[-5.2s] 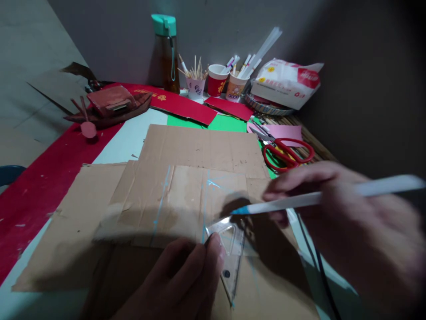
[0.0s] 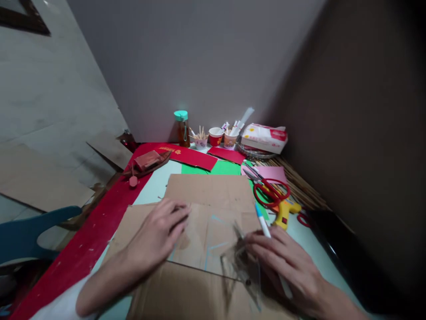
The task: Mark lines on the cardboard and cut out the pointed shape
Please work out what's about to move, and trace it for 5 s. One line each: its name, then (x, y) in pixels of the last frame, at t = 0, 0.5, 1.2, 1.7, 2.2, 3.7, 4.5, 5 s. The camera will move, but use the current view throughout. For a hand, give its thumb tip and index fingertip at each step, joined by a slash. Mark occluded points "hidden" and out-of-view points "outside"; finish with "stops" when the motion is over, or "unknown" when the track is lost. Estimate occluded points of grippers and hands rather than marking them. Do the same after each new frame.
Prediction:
clear plastic triangle ruler: (244, 267) (274, 237) (339, 246) (322, 229) (214, 257) hidden (189, 233) (190, 233)
white marker with blue tip: (274, 250) (336, 237) (328, 224) (328, 223) (243, 256) (242, 245) (240, 243) (239, 237)
cardboard piece with blue lines: (200, 238) (193, 237) (209, 229) (223, 249) (206, 250) stops
left hand: (184, 222)/(193, 214) (194, 214)/(194, 204) (206, 197)/(197, 198) (220, 208)/(213, 207) (202, 251)/(203, 240) unknown
right hand: (257, 247)/(246, 237) (286, 226)/(280, 225) (303, 222)/(310, 222) (299, 221)/(311, 227) (231, 280)/(225, 254) (231, 268)/(221, 255) (229, 267)/(221, 252) (235, 253)/(223, 246)

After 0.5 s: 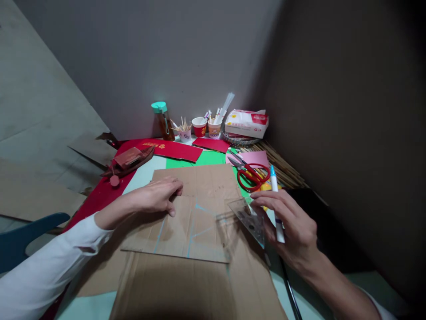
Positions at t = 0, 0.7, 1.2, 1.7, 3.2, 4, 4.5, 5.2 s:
clear plastic triangle ruler: (248, 219) (305, 219) (290, 206) (194, 245) hidden (173, 225) (173, 225) (199, 232)
white marker with blue tip: (301, 212) (296, 200) (295, 199) (222, 240) (222, 230) (219, 229) (217, 223) (235, 235)
cardboard piece with blue lines: (180, 228) (188, 219) (205, 236) (188, 239) stops
left hand: (179, 206)/(179, 197) (181, 188)/(175, 190) (200, 198)/(194, 197) (181, 240)/(184, 230) unknown
right hand: (260, 207)/(252, 207) (275, 201)/(281, 200) (271, 200)/(281, 204) (210, 263)/(205, 240) (211, 253)/(204, 241) (209, 252)/(203, 239) (212, 238)/(203, 234) (211, 249)/(211, 243)

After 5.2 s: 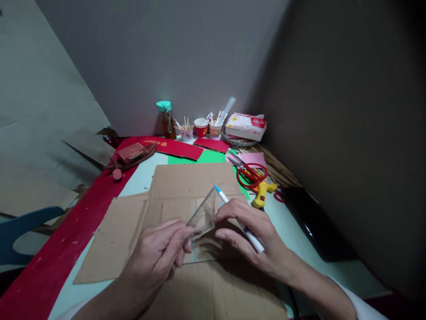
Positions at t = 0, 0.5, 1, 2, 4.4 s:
clear plastic triangle ruler: (205, 218) (284, 187) (300, 190) (265, 211) (212, 219)
white marker with blue tip: (239, 220) (310, 184) (321, 183) (274, 209) (228, 211)
cardboard piece with blue lines: (190, 229) (208, 226) (224, 256) (195, 235) hidden
left hand: (187, 226)/(194, 249) (222, 257)/(234, 231) (199, 290)/(229, 280) (170, 277)/(203, 275) unknown
right hand: (217, 232)/(217, 227) (292, 179)/(298, 191) (303, 178)/(312, 191) (255, 219)/(267, 211) (214, 244)/(211, 218)

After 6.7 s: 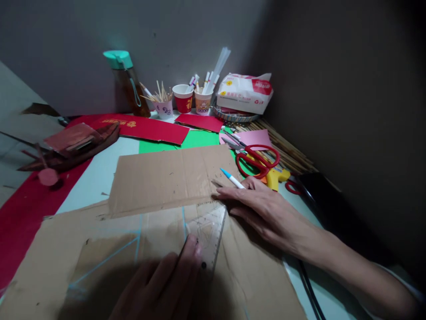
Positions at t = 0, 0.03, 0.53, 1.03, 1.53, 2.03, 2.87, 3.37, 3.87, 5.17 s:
clear plastic triangle ruler: (208, 234) (208, 232) (206, 245) (208, 245) (211, 248) (209, 247) (210, 245) (211, 244) (210, 244) (210, 247)
white marker with blue tip: (242, 188) (242, 188) (249, 197) (250, 200) (251, 200) (250, 199) (288, 173) (259, 216) (250, 220) (257, 225)
left hand: (186, 283)/(198, 257) (190, 288)/(198, 258) (193, 301)/(196, 267) (208, 296)/(209, 252) (178, 291)/(197, 269) (177, 290)/(200, 263) unknown
right hand: (233, 208)/(216, 198) (234, 208)/(216, 199) (240, 219)/(224, 220) (249, 217)/(229, 223) (255, 225)/(232, 225) (252, 223)/(232, 226) (282, 173)/(264, 181) (237, 222)/(241, 221) (246, 218)/(234, 222) (250, 225)/(238, 230)

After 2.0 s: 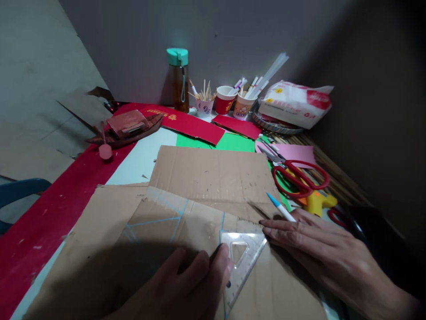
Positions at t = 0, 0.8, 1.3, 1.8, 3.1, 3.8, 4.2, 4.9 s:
white marker with blue tip: (291, 218) (365, 203) (304, 239) (291, 240) (297, 247) (340, 219) (275, 217) (270, 216)
right hand: (288, 243)/(267, 240) (354, 201)/(328, 204) (275, 238)/(282, 239) (284, 236)/(271, 237) (287, 244)/(273, 246) (326, 212)/(296, 208) (262, 216)/(262, 226) (252, 214)/(253, 224)

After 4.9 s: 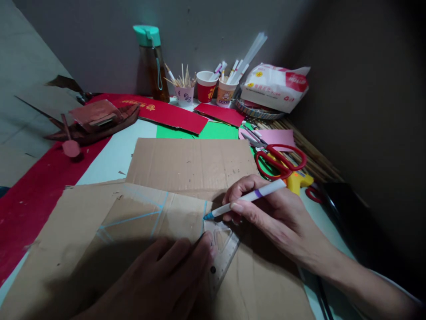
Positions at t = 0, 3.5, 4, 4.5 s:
clear plastic triangle ruler: (220, 246) hidden hidden (221, 229)
white marker with blue tip: (246, 199) (325, 209) (277, 132) (286, 156)
right hand: (229, 199)/(231, 209) (324, 172)/(295, 197) (264, 100)/(248, 117) (269, 138)/(257, 146)

